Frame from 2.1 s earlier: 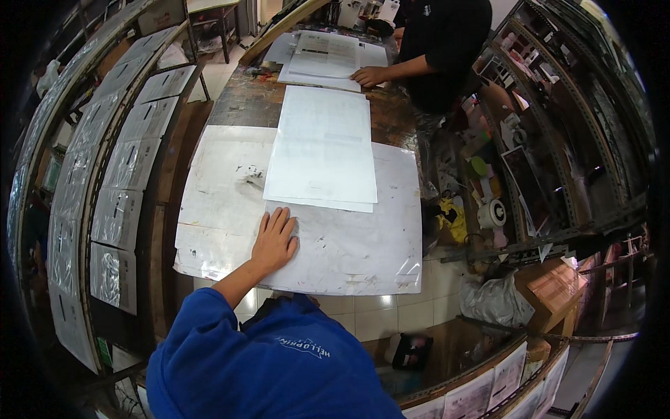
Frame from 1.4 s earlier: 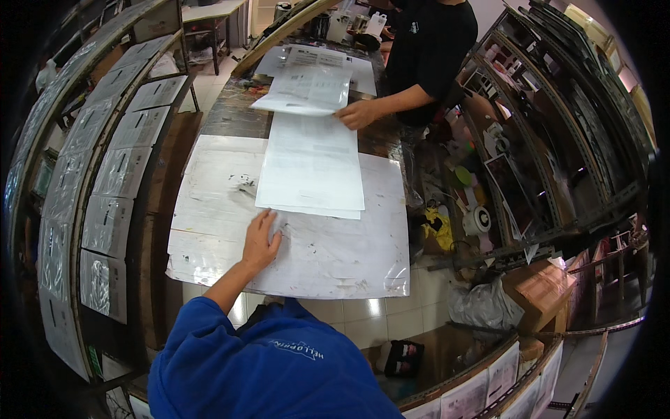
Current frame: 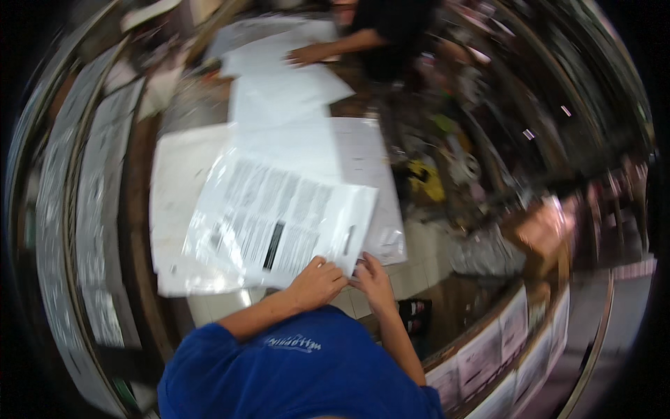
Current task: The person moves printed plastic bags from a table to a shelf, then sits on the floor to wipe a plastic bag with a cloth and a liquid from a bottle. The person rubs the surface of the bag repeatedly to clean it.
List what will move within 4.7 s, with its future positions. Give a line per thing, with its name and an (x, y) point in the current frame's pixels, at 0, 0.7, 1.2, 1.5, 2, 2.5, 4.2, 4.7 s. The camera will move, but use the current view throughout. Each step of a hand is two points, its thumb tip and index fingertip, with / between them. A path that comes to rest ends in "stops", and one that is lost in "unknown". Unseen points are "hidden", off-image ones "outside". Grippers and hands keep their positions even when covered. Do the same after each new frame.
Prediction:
white printed plastic bag: (281, 220) (492, 254) (603, 302) (594, 355) (566, 398) (555, 409) (597, 372) (597, 372)
left hand: (338, 289)/(341, 284) (425, 301)/(438, 297) (466, 283)/(468, 282) (449, 302)/(447, 300) (449, 296)/(447, 293) (442, 302)/(439, 299) (422, 296)/(419, 290) (388, 284)/(387, 277)
right hand: (360, 265)/(359, 256) (491, 229)/(495, 222) unknown

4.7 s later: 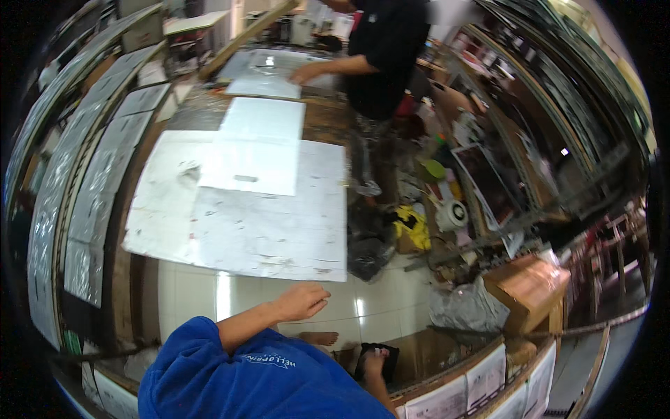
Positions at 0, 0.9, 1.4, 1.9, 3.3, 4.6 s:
white printed plastic bag: (267, 71) (267, 71) (253, 161) (256, 215) (577, 261) outside
left hand: (323, 305)/(325, 298) (216, 251)/(209, 235) (239, 226)/(241, 210) (278, 294)/(277, 291) (466, 314)/(469, 314) (465, 332)/(462, 329)
right hand: (369, 346)/(366, 348) (328, 331)/(331, 329) (332, 363)/(340, 360) (331, 321)/(328, 322) (622, 260)/(624, 253) unknown

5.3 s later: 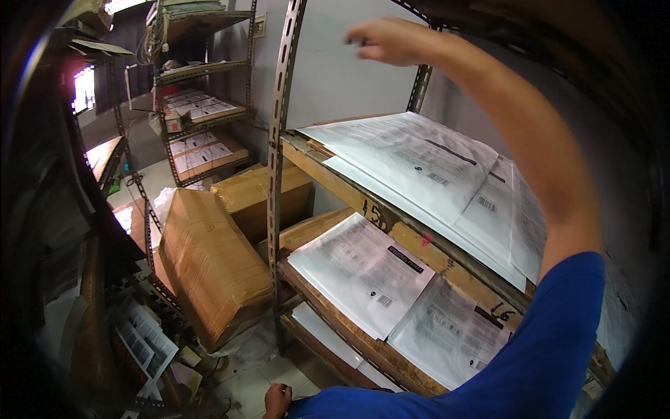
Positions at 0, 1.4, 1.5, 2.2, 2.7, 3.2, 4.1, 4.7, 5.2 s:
right hand: (362, 56)/(351, 44) outside outside outside outside outside outside outside outside

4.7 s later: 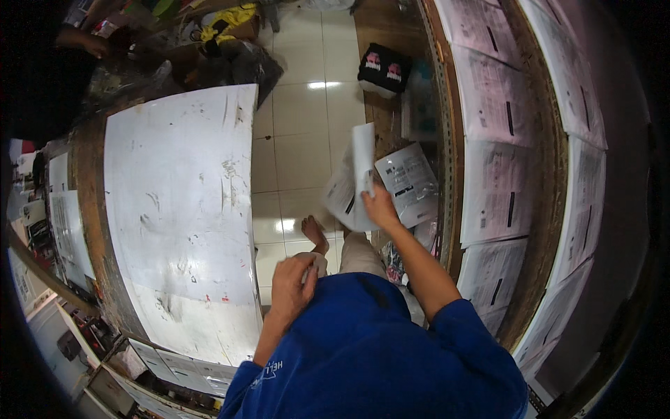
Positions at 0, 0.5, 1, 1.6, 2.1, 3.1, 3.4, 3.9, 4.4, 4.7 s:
white printed plastic bag: (353, 183) (316, 181) (378, 105) (434, 114) (425, 108) stops
white printed plastic bag: (409, 183) (409, 183) (409, 183) (409, 183) (406, 182) (379, 182) (315, 172) (310, 161) (332, 177) (323, 182)
left hand: (312, 269)/(312, 258) (314, 289)/(311, 283) (325, 284)/(317, 276) (329, 280)/(322, 271) (325, 284)/(319, 274) (311, 285)/(307, 276) (313, 286)/(308, 279) (317, 291)/(311, 285) (291, 252)/(284, 248) (303, 216)/(299, 205)
right hand: (363, 193)/(368, 186) (335, 190)/(335, 186) (406, 108)/(407, 108) (432, 134)/(439, 130) (434, 150)/(440, 152) (358, 190)/(358, 188) (337, 156)/(334, 153) (346, 196)/(345, 194) (322, 219)/(323, 220) (335, 171)/(335, 165)

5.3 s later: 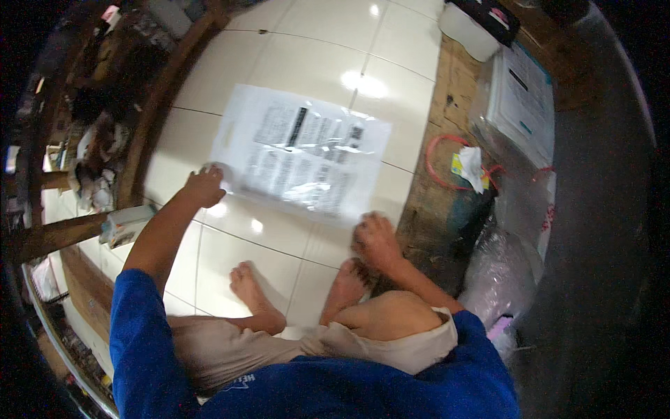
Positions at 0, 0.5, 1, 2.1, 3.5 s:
white printed plastic bag: (300, 152) (288, 169) (277, 174) (278, 173) (254, 180)
crumpled white cloth: (472, 168) (472, 159) (472, 164) (395, 163) (260, 211)
left hand: (220, 195)/(219, 176) (227, 199)/(212, 176) (210, 201)/(202, 182) (289, 253)/(284, 234) (240, 219)/(226, 205)
right hand: (361, 239)/(363, 224) (475, 169)/(484, 160) (484, 167)/(484, 161) (412, 159)/(401, 153) (266, 192)/(259, 190)

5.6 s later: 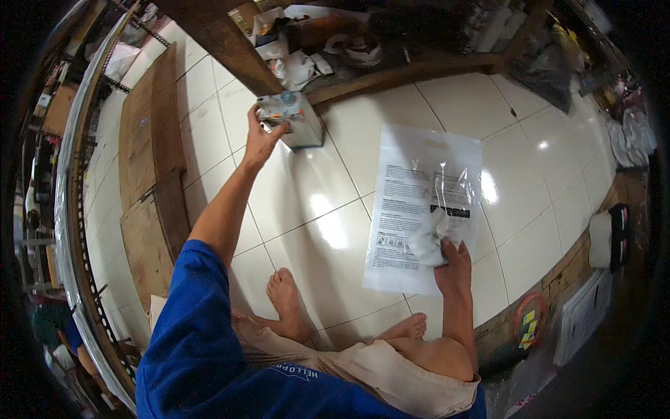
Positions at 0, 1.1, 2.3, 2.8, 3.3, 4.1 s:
crumpled white cloth: (431, 239) (462, 207) (458, 218) (453, 222) (441, 229) (441, 231)
translucent plastic jerrycan bottle: (292, 118) (396, 200) (428, 167) (424, 166) (428, 160) (432, 163)
left hand: (286, 126)/(261, 105) (408, 217)/(428, 178) (448, 209)/(473, 195) (445, 214)/(469, 196) (448, 217)/(461, 199) (450, 220)/(462, 203)
right hand: (445, 239)/(446, 225) (449, 209)/(447, 203) (463, 218)/(460, 203) (461, 220)/(459, 206) (454, 223)/(450, 210) (453, 225)/(452, 212)

